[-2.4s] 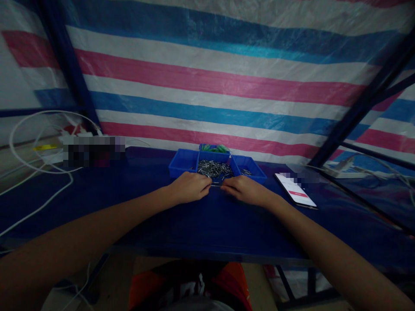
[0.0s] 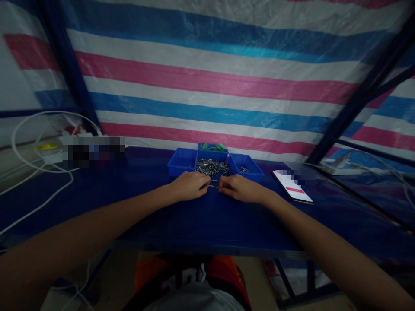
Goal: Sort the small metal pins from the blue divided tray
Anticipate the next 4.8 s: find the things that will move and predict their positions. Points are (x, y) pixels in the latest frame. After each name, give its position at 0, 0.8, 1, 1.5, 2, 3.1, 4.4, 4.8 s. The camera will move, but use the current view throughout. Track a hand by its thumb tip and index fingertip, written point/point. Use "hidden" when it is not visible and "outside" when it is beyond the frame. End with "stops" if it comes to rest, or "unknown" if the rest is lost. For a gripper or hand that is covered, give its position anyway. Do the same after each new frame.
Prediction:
left hand: (207, 186)/(205, 187) (216, 191)/(216, 190) (214, 186)/(213, 185) (210, 188)/(208, 188) (209, 185)/(206, 186) (206, 184)/(206, 183) (207, 187)/(206, 187) (207, 187)/(205, 187)
right hand: (221, 191)/(221, 192) (219, 194)/(222, 194) (220, 192)/(223, 192) (221, 184)/(224, 187) (224, 187)/(223, 188) (246, 161)/(248, 162) (219, 190)/(215, 191) (219, 193)/(215, 194)

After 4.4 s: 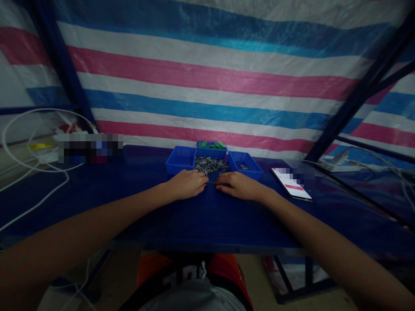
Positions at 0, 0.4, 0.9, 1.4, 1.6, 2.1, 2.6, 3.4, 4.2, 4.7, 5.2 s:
left hand: (205, 185)/(204, 185) (205, 185)/(204, 185) (206, 183)/(204, 184) (206, 183)/(204, 184) (206, 182)/(204, 184) (206, 183)/(204, 184) (206, 183)/(204, 184) (204, 175)/(201, 176) (209, 176)/(210, 168) (209, 179)/(208, 175) (208, 181)/(205, 180)
right hand: (218, 188)/(214, 189) (217, 192)/(214, 192) (219, 185)/(216, 185) (219, 185)/(217, 185) (219, 186)/(218, 187) (219, 187)/(217, 187) (219, 185)/(211, 178) (222, 187)/(210, 177) (217, 191)/(207, 179) (217, 190)/(206, 173) (216, 196)/(204, 185)

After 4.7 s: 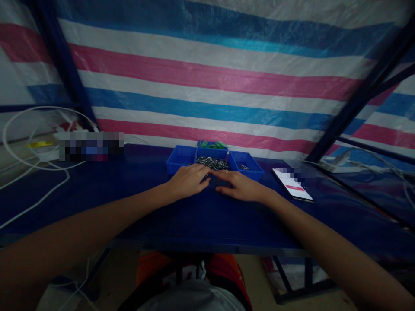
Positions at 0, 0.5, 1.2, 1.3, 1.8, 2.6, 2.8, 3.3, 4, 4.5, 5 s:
left hand: (209, 179)/(209, 175) (208, 181)/(205, 180) (211, 180)/(207, 180) (211, 181)/(207, 181) (213, 183)/(214, 183) (207, 188)/(205, 189) (205, 187)/(203, 189) (206, 184)/(202, 186) (206, 187)/(203, 188) (208, 184)/(205, 186) (209, 182)/(206, 184)
right hand: (217, 190)/(206, 173) (216, 196)/(204, 184) (220, 184)/(220, 186) (221, 184)/(219, 186) (219, 185)/(217, 188) (215, 185)/(217, 190) (218, 183)/(219, 187) (218, 189)/(220, 190) (219, 188)/(221, 189) (219, 186)/(220, 188) (220, 183)/(219, 184)

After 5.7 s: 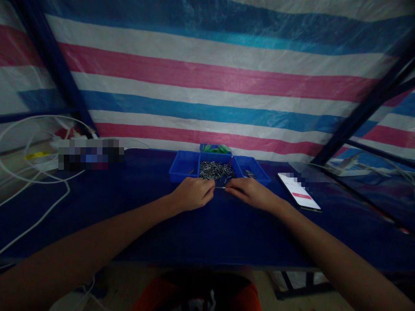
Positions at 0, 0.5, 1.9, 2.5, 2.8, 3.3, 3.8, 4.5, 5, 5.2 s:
left hand: (213, 189)/(210, 191) (216, 193)/(213, 195) (209, 192)/(208, 189) (210, 193)/(208, 191) (207, 190)/(202, 189) (206, 190)/(200, 190) (209, 195)/(205, 194) (211, 196)/(208, 194) (212, 200)/(215, 201) (214, 199)/(215, 200)
right hand: (227, 192)/(226, 192) (223, 199)/(224, 202) (238, 176)/(233, 175) (231, 192)/(225, 191) (231, 194)/(225, 193) (230, 195)/(226, 195) (230, 195)/(225, 194) (230, 195)/(225, 195) (229, 197)/(224, 196) (225, 200)/(221, 198)

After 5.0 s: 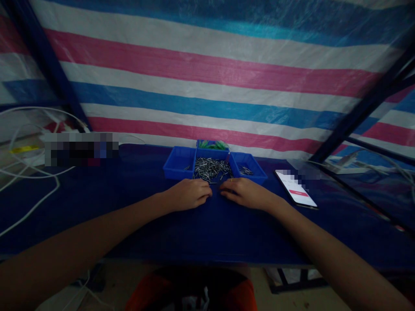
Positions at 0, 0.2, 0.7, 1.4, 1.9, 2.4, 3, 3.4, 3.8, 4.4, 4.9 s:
left hand: (207, 197)/(209, 198) (208, 196)/(209, 197) (212, 196)/(212, 193) (215, 196)/(216, 196) (210, 198)/(207, 198) (212, 200)/(208, 200) (210, 195)/(210, 194) (214, 195)/(214, 195) (216, 197)/(215, 195) (218, 198)/(215, 196) (212, 191)/(211, 190)
right hand: (224, 194)/(219, 193) (220, 197)/(215, 195) (219, 195)/(216, 196) (217, 197)/(218, 199) (217, 198)/(216, 199) (216, 201)/(220, 204) (220, 195)/(220, 198) (219, 196)/(219, 200) (218, 196)/(220, 201) (218, 197)/(220, 202) (219, 194)/(219, 197)

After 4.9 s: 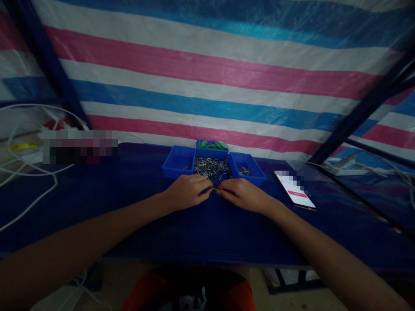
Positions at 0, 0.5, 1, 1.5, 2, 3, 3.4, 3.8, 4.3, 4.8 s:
small metal pin: (215, 189) (216, 196) (216, 196) (215, 191) (214, 192) (218, 181) (215, 184) hidden hidden hidden
left hand: (210, 191)/(210, 190) (212, 199)/(211, 198) (214, 200)/(215, 198) (211, 194)/(214, 191) (212, 196)/(212, 196) (211, 190)/(209, 184) (212, 191)/(210, 188) (204, 180)/(200, 180) (200, 178)/(195, 178) (205, 195)/(203, 192)
right hand: (218, 194)/(218, 197) (220, 198)/(221, 202) (218, 199)/(214, 201) (218, 195)/(215, 198) (219, 193)/(214, 192) (223, 183)/(221, 183) (220, 186)/(218, 188) (217, 193)/(213, 190) (218, 196)/(213, 190) (220, 197)/(215, 195)

